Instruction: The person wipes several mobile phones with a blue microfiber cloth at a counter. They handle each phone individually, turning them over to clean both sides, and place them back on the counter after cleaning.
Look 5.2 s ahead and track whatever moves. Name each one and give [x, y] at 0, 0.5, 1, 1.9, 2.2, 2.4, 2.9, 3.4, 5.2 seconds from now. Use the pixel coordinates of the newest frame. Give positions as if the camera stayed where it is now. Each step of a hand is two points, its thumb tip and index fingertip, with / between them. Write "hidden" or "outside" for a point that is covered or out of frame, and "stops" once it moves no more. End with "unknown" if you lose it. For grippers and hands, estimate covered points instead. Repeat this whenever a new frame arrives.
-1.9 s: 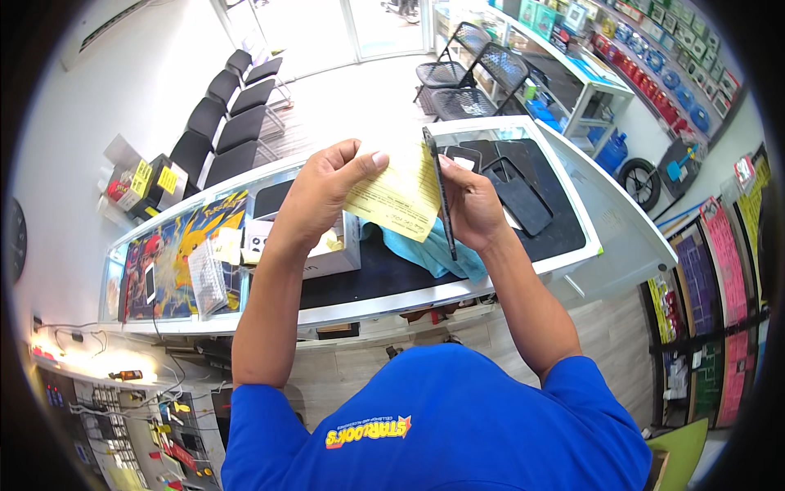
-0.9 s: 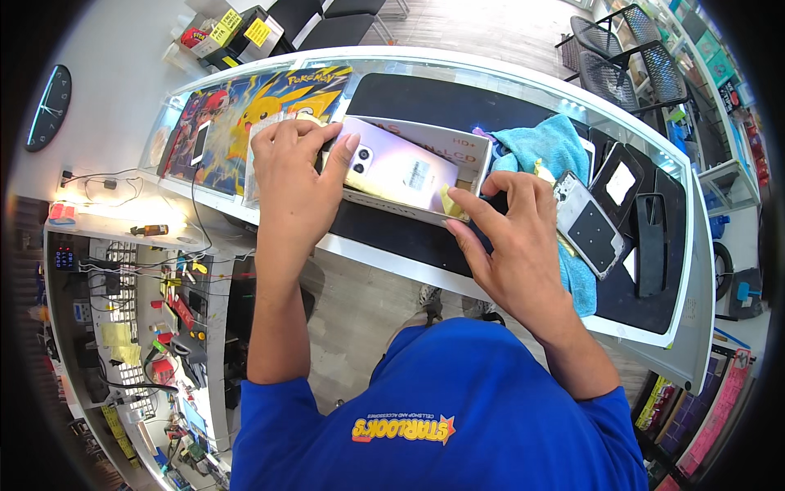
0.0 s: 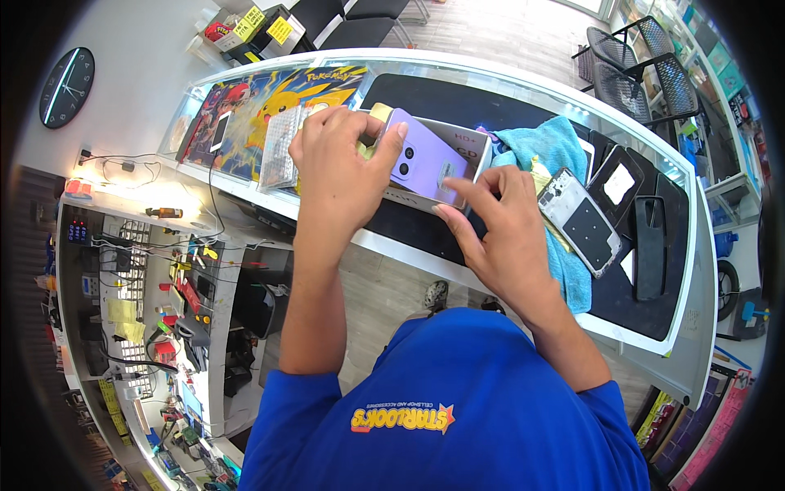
lavender phone with cracked screen: [424, 161] [436, 149] [413, 233] [460, 300] [453, 299] [447, 291] [495, 261] [511, 263] [227, 247]
yellow job order slip: [378, 117] [431, 128] [506, 151] [524, 248] [506, 228] [495, 223] [619, 173] [491, 133] [217, 199]
left hand: [404, 134]/[378, 137] [432, 136]/[403, 123] [412, 146]/[452, 136] [456, 201]/[536, 219] [438, 197]/[520, 201] [424, 203]/[498, 191] [449, 209]/[535, 228] [480, 242]/[534, 246] [188, 275]/[213, 212]
right hand: [451, 214]/[457, 186] [431, 178]/[443, 140] [558, 141]/[530, 132] [552, 214]/[535, 190] [598, 215]/[558, 187] [546, 247]/[522, 222] [678, 197]/[630, 124] [623, 124]/[595, 92] [380, 155]/[373, 135]

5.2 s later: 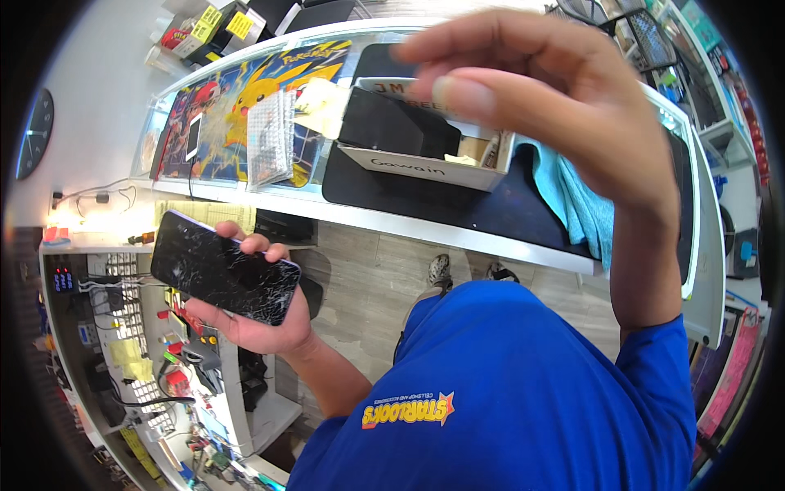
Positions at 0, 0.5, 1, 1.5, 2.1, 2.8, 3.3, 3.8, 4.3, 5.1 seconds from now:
lavender phone with cracked screen: [226, 268] [240, 221] [239, 230] [276, 200] [285, 206] [284, 208] [282, 189] [290, 168] [289, 165] [279, 184]
yellow job order slip: [202, 214] [214, 161] [191, 188] [233, 135] [221, 144] [231, 167] [240, 145] [254, 125] [250, 124] [240, 131]
white-backed smartphone: [395, 126] [366, 121] [459, 27] [666, 182] [620, 187] hidden hidden hidden hidden [605, 183]
small black phone: hidden hidden [416, 132] [416, 132] [416, 132] [416, 132] [389, 129] [410, 156] [482, 66] [463, 81]
folded yellow paper slip: hidden hidden [345, 109] [345, 109] [345, 109] [345, 109] [345, 109] [345, 109] [345, 109] [573, 66]
left hand: [188, 312]/[201, 230] [201, 257]/[225, 185] [204, 259]/[226, 190] [229, 230]/[268, 161] [231, 241]/[272, 164] [240, 244]/[274, 175] [238, 221]/[283, 161] [243, 195]/[299, 143] [248, 191]/[293, 143] [238, 205]/[278, 151]
right hand: [446, 113]/[415, 92] [374, 137]/[358, 79] outside [674, 131]/[630, 97] [629, 146]/[635, 130] [516, 120]/[498, 84] [424, 142]/[431, 141] [426, 172]/[440, 148] [474, 67]/[479, 52] [545, 47]/[545, 33]

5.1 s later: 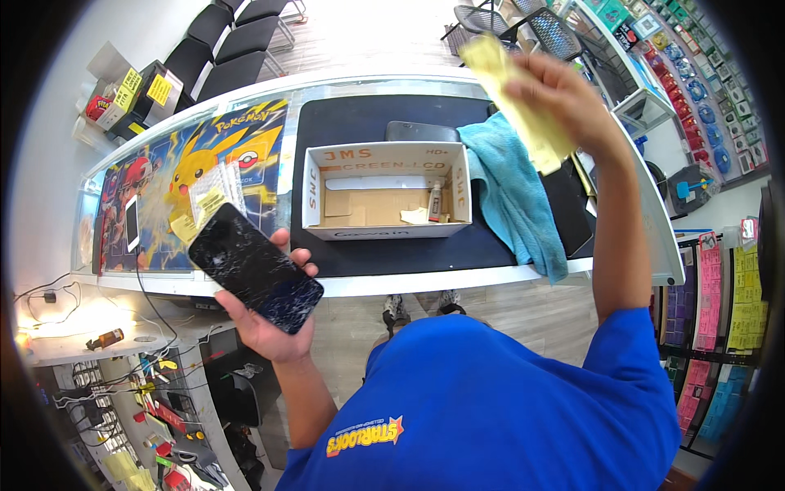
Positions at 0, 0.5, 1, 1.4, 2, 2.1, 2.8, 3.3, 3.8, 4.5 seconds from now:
lavender phone with cracked screen: [255, 268] [235, 271] [239, 288] [240, 284] [254, 193] [269, 169] [322, 185] stops
yellow job order slip: [198, 212] [206, 207] [189, 234] [175, 243] [203, 185] [222, 158] [277, 173] stops
folded yellow paper slip: [518, 103] [504, 158] stops
white cardboard box labeled Gawain: [386, 190] [386, 190] [366, 216] [382, 209] [382, 204] [402, 192] [476, 303] [256, 387] [230, 391] [250, 396]
small glue tube: [435, 200] [429, 201] [423, 201] [418, 202] [427, 177] [428, 173] [438, 146] stops
dark gray trash bin: hidden hidden hidden hidden [247, 404] [247, 404] [247, 404] [247, 404] [247, 398] [268, 382]
left hand: [214, 297]/[244, 230] [192, 308]/[216, 232] [201, 325]/[222, 250] [201, 322]/[228, 246] [240, 181]/[252, 164] [263, 161]/[264, 152] [442, 377]/[336, 285] [314, 443]/[245, 435] [257, 411]/[266, 419] [300, 403]/[303, 398]
right hand: [498, 93]/[490, 76] [433, 248]/[425, 218] [426, 206]/[424, 202] [427, 192]/[424, 184] [448, 236]/[414, 126] [471, 230]/[452, 110] [541, 313]/[580, 178] [312, 398]/[268, 373] [250, 395]/[243, 395] [268, 403]/[245, 391]

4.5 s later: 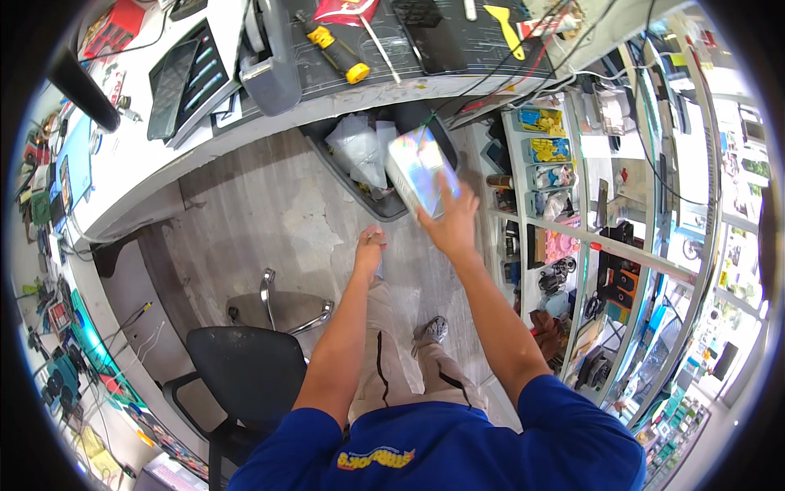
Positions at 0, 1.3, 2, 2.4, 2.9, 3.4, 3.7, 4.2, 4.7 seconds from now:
white cardboard box labeled Gawain: [423, 173] [525, 247] [627, 343] [744, 271] [734, 238] stops
bubble-wrapped package: [708, 282] [708, 282] [708, 282] [708, 282] [708, 282] [706, 281] [711, 273] [748, 305] [699, 95]
left hand: [378, 228]/[375, 224] [442, 256]/[441, 229] [633, 367]/[635, 335] [757, 286]/[763, 257] [745, 257]/[750, 235] [693, 293]/[715, 259] [703, 289]/[719, 254] [753, 330]/[754, 289] [699, 107]/[701, 78]
right hand: [423, 211]/[445, 171] [575, 279]/[540, 257] [630, 398]/[616, 379] [653, 420]/[655, 404] [666, 411]/[665, 402] [671, 398]/[673, 389] [666, 399]/[670, 390] [661, 393]/[663, 385] [684, 379]/[684, 370]

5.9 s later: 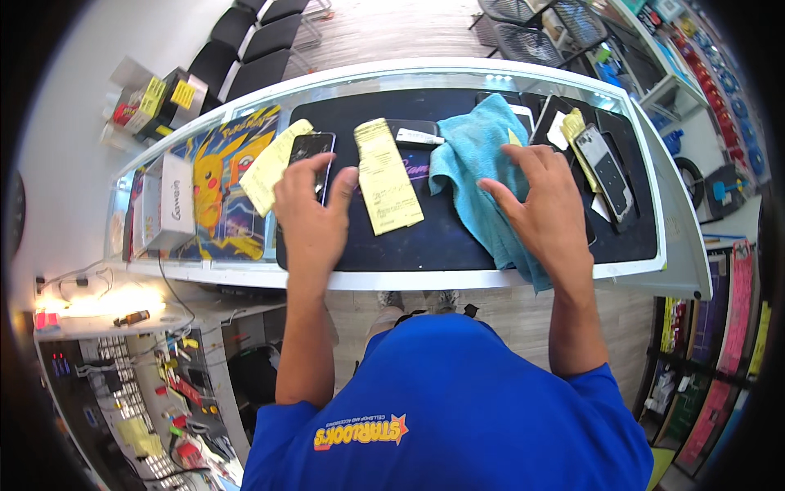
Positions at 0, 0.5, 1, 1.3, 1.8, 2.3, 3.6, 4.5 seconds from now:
lavender phone with cracked screen: [310, 161] [311, 179] [319, 172] [293, 200] [247, 120] [287, 167] [262, 183] [376, 190]
yellow job order slip: [270, 168] [273, 160] [281, 141] [231, 145] [235, 131] [240, 118] hidden [291, 135]
blue microfiber cloth: [488, 178] [490, 167] [513, 122] [281, 168] [258, 202] [385, 213] [264, 268] [421, 188]
left hand: [352, 176]/[325, 165] [328, 195]/[278, 175] [317, 178]/[305, 162] [263, 186]/[279, 143] [224, 169]/[274, 120] [251, 164]/[276, 141] [208, 188]/[259, 137] [293, 218]/[333, 165]
right hand: [489, 182]/[507, 157] [505, 122]/[502, 118] [565, 74]/[512, 64] [311, 196]/[294, 142] [277, 214]/[253, 160] [371, 177]/[358, 168] [334, 291]/[270, 265] [387, 192]/[332, 196]

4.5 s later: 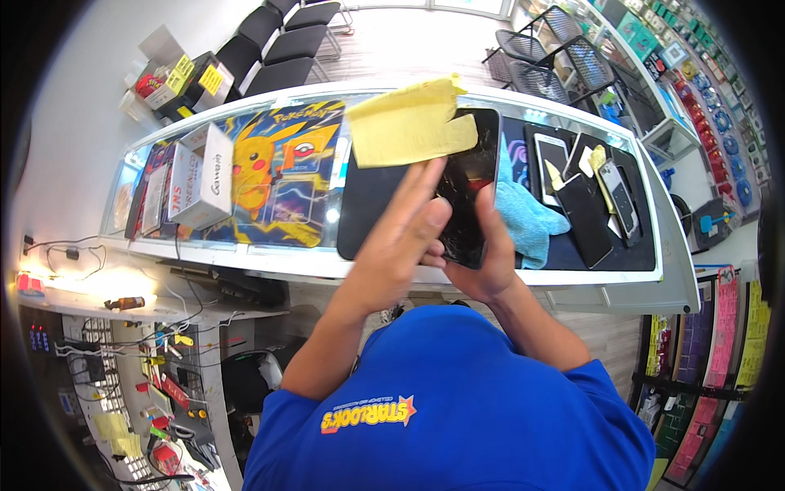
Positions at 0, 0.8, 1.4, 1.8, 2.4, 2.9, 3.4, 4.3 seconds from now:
lavender phone with cracked screen: [467, 188] [446, 224] [440, 286] [457, 292] [438, 281] [432, 275] [384, 146] [399, 244]
yellow job order slip: [405, 123] [417, 116] [455, 222] [452, 222] [455, 222] [451, 219] [421, 210] [410, 187]
left hand: [421, 193]/[436, 159] [405, 101]/[430, 113] [440, 335]/[465, 276] [422, 196]/[423, 191] [428, 195]/[429, 203] [423, 194]/[422, 202] [387, 186]/[383, 186] [375, 170]/[387, 170]
right hand: [489, 188]/[427, 188] [494, 204]/[424, 212] [491, 207]/[437, 198] [490, 201]/[423, 206] [491, 200]/[426, 202] [489, 201]/[426, 204] [440, 220]/[429, 197] [432, 192]/[427, 191]

